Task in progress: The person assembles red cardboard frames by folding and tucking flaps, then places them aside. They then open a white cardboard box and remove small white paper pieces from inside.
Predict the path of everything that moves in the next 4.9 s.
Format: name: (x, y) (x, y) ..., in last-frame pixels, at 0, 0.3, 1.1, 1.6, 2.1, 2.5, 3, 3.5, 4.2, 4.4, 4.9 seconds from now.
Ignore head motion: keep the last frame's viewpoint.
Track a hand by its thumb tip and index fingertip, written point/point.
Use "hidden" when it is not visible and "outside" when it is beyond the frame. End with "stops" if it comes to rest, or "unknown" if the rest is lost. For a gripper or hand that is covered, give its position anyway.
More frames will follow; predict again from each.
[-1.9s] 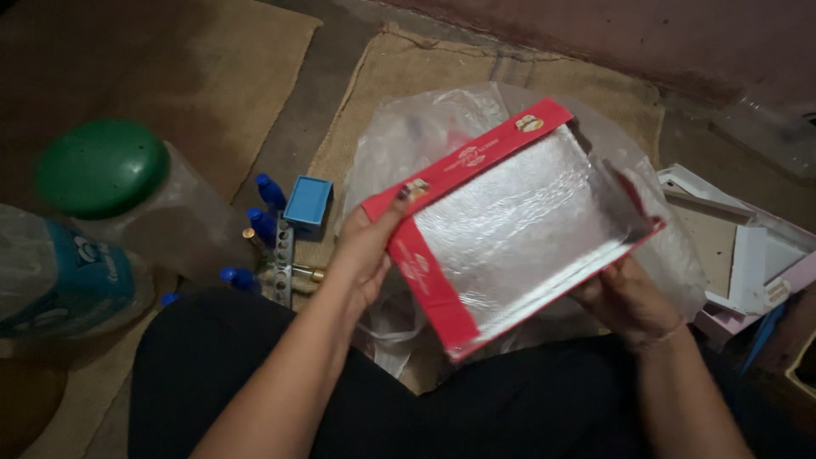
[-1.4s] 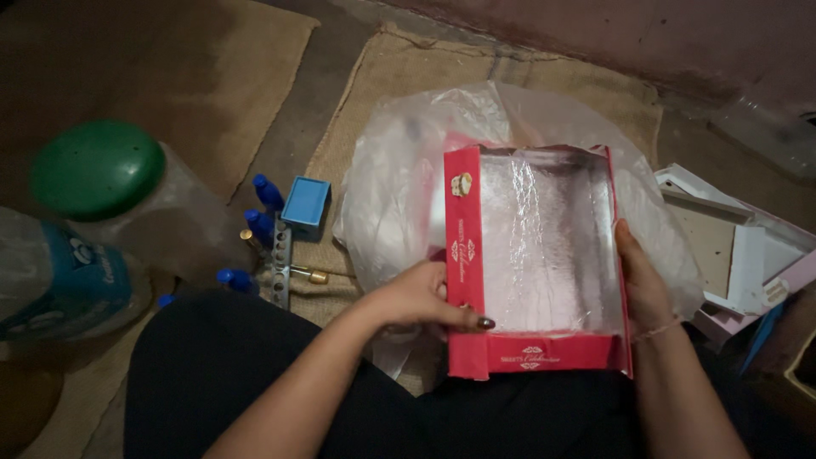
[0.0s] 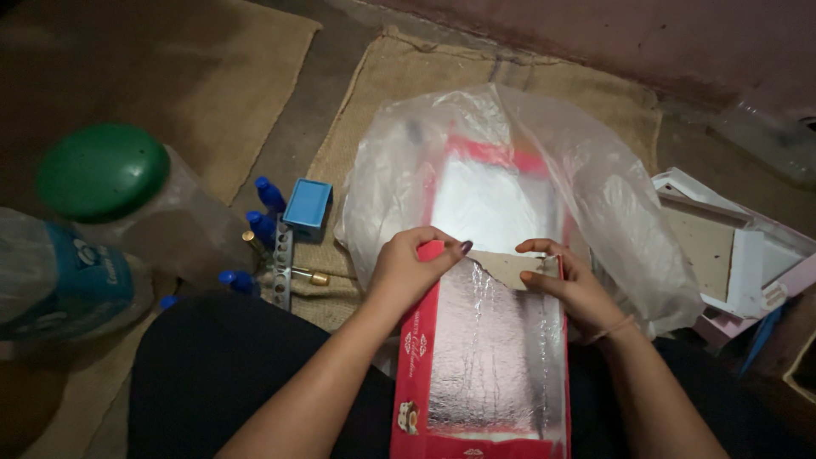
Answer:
red foil-lined sweets box with a torn end flap: (487, 357) (488, 362) (478, 315) (489, 279) (523, 255) (505, 223) (484, 207) (521, 187) (494, 166) (502, 166) (482, 165)
left hand: (458, 254)/(450, 250) (441, 225)/(447, 208) (417, 215)/(421, 226) (424, 216)/(433, 251) (474, 243)/(478, 262) (463, 234)/(439, 237) (451, 225)/(430, 222) (488, 258)/(481, 231) (468, 242)/(468, 233) (478, 258)/(474, 235) (457, 249)/(453, 238)
right hand: (523, 278)/(518, 256) (528, 274)/(520, 256) (545, 243)/(509, 257) (560, 245)/(541, 266) (603, 226)/(573, 252) (587, 236)/(552, 231) (558, 249)/(529, 239) (585, 235)/(557, 224) (555, 242)/(544, 243) (552, 241)/(545, 244) (550, 241)/(524, 242)

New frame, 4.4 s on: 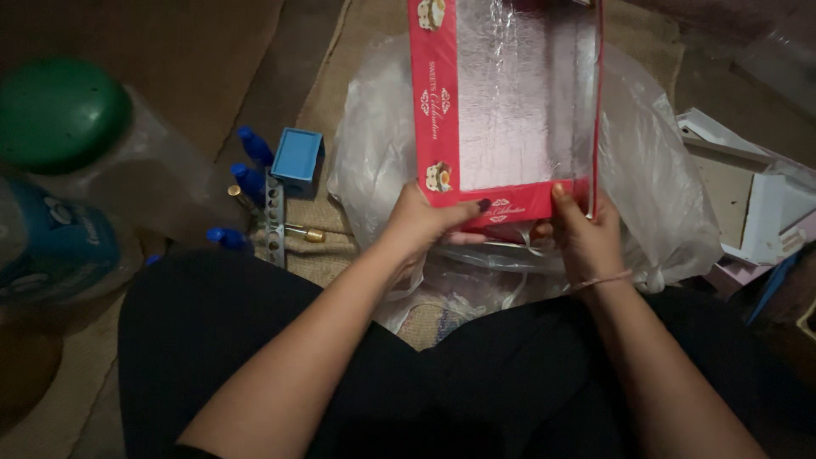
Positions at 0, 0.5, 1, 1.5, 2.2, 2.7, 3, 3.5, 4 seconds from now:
red foil-lined sweets box with a torn end flap: (507, 102) (485, 100) (502, 106) (488, 141) (494, 199) (473, 216) (477, 213) (478, 217) (518, 171)
left hand: (479, 206)/(475, 181) (457, 196)/(453, 185) (460, 164)/(457, 174) (439, 148)/(443, 150) (454, 162)/(449, 167) (425, 148)/(424, 153) (434, 158)/(433, 149) (440, 156)/(441, 134) (465, 174)/(466, 177)
right hand: (560, 187)/(553, 191) (559, 185)/(530, 187) (546, 193)/(534, 186) (545, 208)/(534, 203) (549, 193)/(532, 185) (520, 204)/(513, 196) (517, 208)/(515, 202) (517, 209)/(515, 203) (568, 184)/(556, 176)

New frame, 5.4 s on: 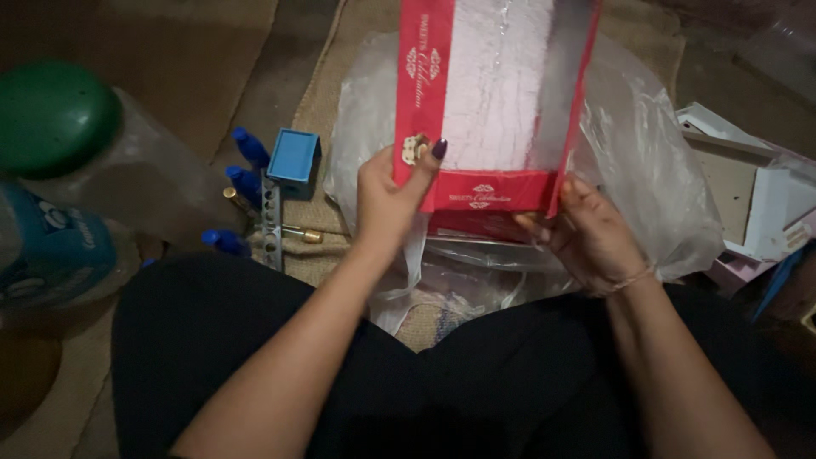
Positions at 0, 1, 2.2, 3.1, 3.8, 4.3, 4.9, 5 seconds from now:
red foil-lined sweets box with a torn end flap: (495, 87) (750, 66) (765, 195) (751, 171) stops
red foil-lined sweets box with a scuffed corner: (484, 104) (484, 104) (484, 104) (484, 104) (501, 155) (500, 156) (498, 163) (499, 163)
left hand: (436, 150)/(431, 146) (466, 172)/(482, 165) (475, 217)/(476, 207) (448, 208)/(465, 171) (405, 196)/(423, 151) (408, 193)/(429, 156) (449, 189)/(415, 151) (442, 190)/(418, 147)
right hand: (565, 178)/(534, 183) (755, 159)/(726, 146) (784, 237)/(779, 233) (710, 171)/(725, 150) (523, 223)/(522, 202) (525, 226)/(524, 216) (540, 233)/(539, 220) (537, 235)/(536, 222)

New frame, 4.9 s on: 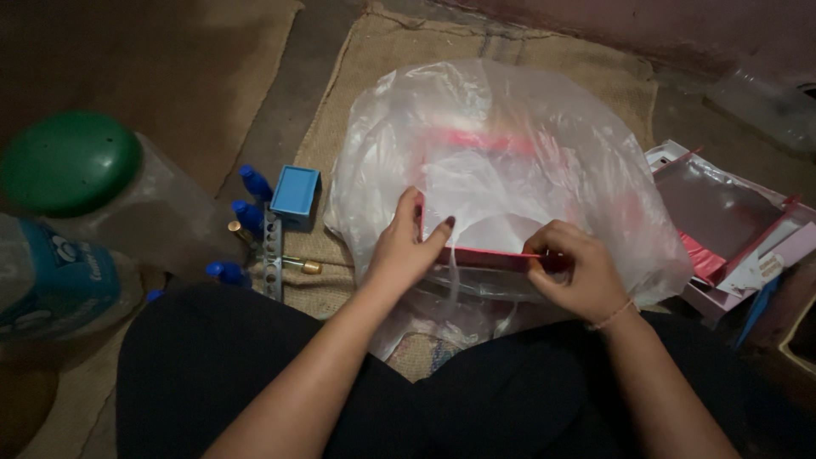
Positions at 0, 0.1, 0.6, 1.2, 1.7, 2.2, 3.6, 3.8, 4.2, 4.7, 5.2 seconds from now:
red foil-lined sweets box with a scuffed corner: (491, 201) (492, 202) (493, 241) (483, 303) (475, 320) (487, 329) (485, 318) (482, 318) (476, 315) (483, 315) (477, 323)
left hand: (446, 225)/(415, 189) (440, 225)/(418, 185) (421, 212)/(426, 189) (416, 210)/(439, 188) (390, 203)/(424, 186) (408, 211)/(442, 201) (424, 237)/(429, 202) (427, 219)/(427, 205) (430, 220)/(423, 181) (440, 224)/(444, 204) (445, 232)/(449, 212)
right hand: (532, 266)/(530, 254) (530, 268)/(528, 256) (550, 224)/(549, 200) (586, 209)/(576, 196) (578, 211)/(548, 214) (569, 245)/(552, 218) (593, 228)/(574, 240) (581, 249)/(563, 233) (569, 258)/(554, 232) (637, 239)/(573, 212) (599, 268)/(552, 257)

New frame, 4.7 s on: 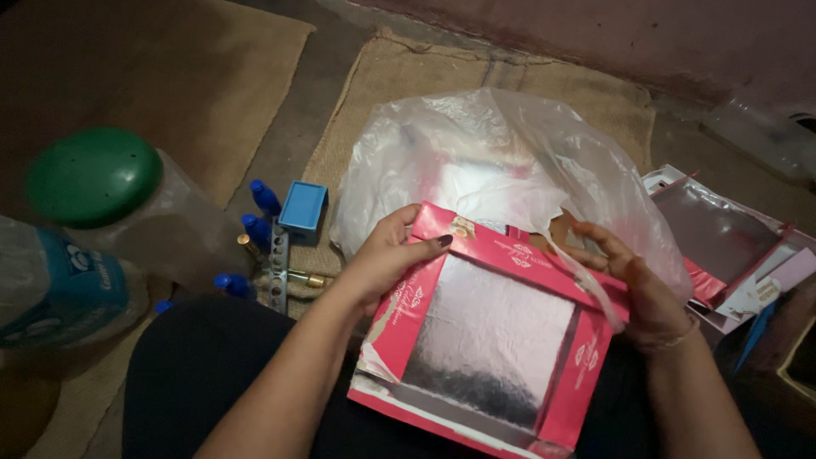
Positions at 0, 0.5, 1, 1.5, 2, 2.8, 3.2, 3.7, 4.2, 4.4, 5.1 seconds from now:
red foil-lined sweets box with a scuffed corner: (487, 331) (481, 339) (487, 346) (495, 324) (495, 251) (506, 242) (543, 278) (493, 250) (491, 250) (512, 237) (778, 163)
left hand: (447, 242)/(450, 223) (451, 249)/(455, 230) (451, 249)/(457, 231) (432, 227)/(436, 212) (389, 202)/(391, 189) (417, 217)/(418, 207) (472, 345)/(486, 315) (455, 248)/(452, 243) (461, 249)/(458, 236) (465, 236)/(466, 232) (519, 448)/(519, 456)
right hand: (638, 260)/(575, 232) (601, 288)/(554, 276) (599, 254)/(559, 246) (633, 225)/(574, 235) (685, 276)/(589, 208) (595, 250)/(589, 221) (631, 227)/(614, 229) (566, 279)/(542, 250) (528, 275)/(520, 257) (555, 272)/(547, 253) (758, 234)/(740, 221)

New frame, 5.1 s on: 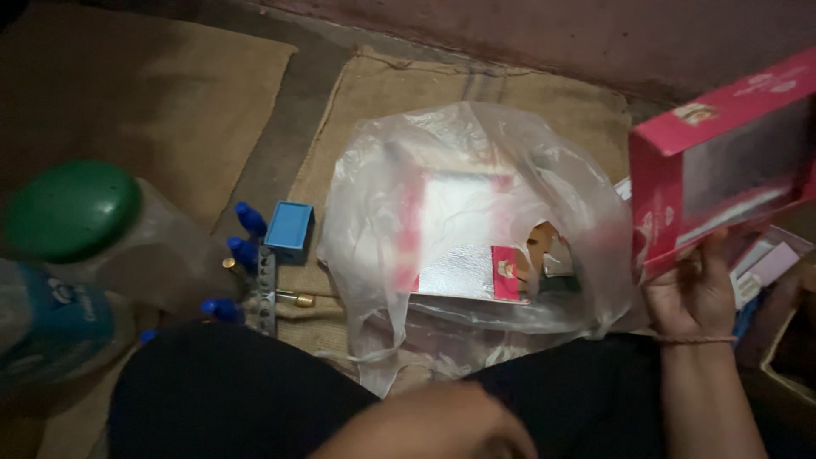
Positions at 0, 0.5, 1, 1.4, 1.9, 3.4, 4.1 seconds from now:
red foil-lined sweets box with a scuffed corner: (733, 163) (744, 155) (734, 157) (624, 167) (519, 219) (506, 227) (713, 170)
left hand: (506, 454)/outside (483, 326)/(491, 325) (495, 318)/(496, 319) (478, 336)/(473, 341) (438, 253)/(423, 213) (391, 249)/(403, 241) (417, 233)/(444, 224)
right hand: (721, 231)/(703, 219) (724, 227)/(710, 204) (721, 228)/(702, 204) (650, 235)/(636, 216) (575, 257)/(562, 240) (619, 236)/(594, 232) (759, 244)/(716, 216)

